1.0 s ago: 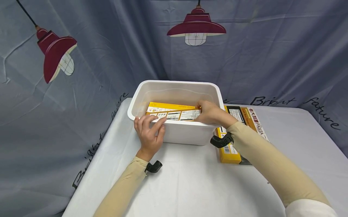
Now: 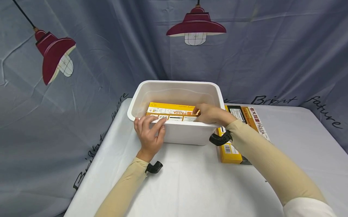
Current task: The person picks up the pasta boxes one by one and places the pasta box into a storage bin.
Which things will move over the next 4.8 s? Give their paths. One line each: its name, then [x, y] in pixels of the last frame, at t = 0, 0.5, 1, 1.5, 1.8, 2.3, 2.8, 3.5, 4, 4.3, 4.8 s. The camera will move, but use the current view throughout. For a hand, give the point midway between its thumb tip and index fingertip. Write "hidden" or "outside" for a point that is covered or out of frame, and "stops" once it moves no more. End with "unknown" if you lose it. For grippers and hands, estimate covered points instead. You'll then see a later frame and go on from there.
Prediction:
brown and white pasta box: [254, 125] [254, 125] [254, 125] [254, 125] [254, 125] [254, 125] [254, 125] [269, 137] [271, 137] stops
right hand: [197, 117] [197, 114] [212, 105] [271, 126] [284, 140] [283, 152] [280, 153] [272, 153] [276, 153] [281, 155] [282, 158]

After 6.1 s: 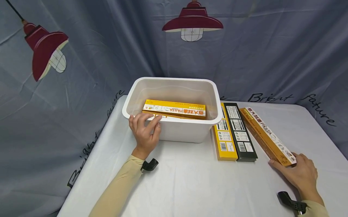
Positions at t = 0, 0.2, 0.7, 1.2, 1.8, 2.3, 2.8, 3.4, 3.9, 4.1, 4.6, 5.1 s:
brown and white pasta box: [266, 135] [267, 135] [269, 137] [271, 138] [271, 136] [270, 136] [270, 137] [275, 138] [281, 134] [284, 131] [285, 107] [261, 91]
right hand: [288, 158] [289, 158] [293, 157] [296, 154] [298, 152] [299, 153] [294, 153] [299, 153] [310, 150] [314, 146] [318, 119] [295, 99]

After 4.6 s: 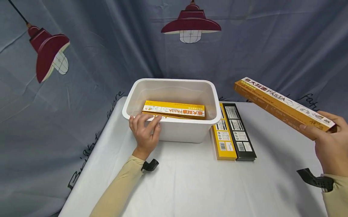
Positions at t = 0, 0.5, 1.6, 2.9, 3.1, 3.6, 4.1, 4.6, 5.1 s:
brown and white pasta box: [282, 107] [259, 91] [198, 83] [170, 96] [171, 98] [171, 98] [171, 100] [171, 103] [171, 103]
right hand: [314, 119] [291, 99] [227, 81] [191, 90] [194, 93] [197, 93] [198, 92] [201, 88] [199, 87]

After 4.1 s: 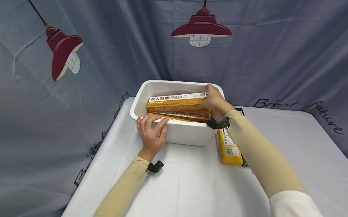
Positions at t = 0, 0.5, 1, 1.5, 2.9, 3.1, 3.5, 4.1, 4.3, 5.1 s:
black pasta box: [244, 161] [244, 161] [244, 161] [244, 161] [244, 161] [244, 135] [244, 133] [246, 134] [248, 133] [252, 132]
right hand: [206, 96] [208, 92] [207, 91] [231, 84] [260, 147] [258, 148] [255, 151] [257, 151] [264, 151] [269, 153]

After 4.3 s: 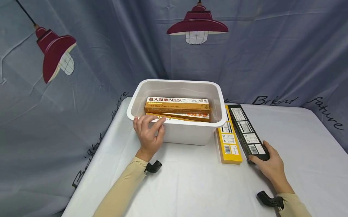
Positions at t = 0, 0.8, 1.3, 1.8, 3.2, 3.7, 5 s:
black pasta box: [247, 131] [251, 130] [254, 130] [256, 130] [256, 131] [258, 131] [292, 110]
right hand: [264, 149] [269, 151] [274, 149] [276, 149] [275, 147] [276, 148] [323, 126]

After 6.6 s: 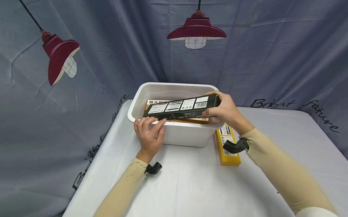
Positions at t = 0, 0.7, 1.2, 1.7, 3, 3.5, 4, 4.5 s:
black pasta box: [182, 108] [177, 110] [178, 111] [178, 113] [174, 118] stops
right hand: [207, 104] [198, 107] [199, 108] [201, 112] [203, 118] [200, 112] [228, 105] [249, 134]

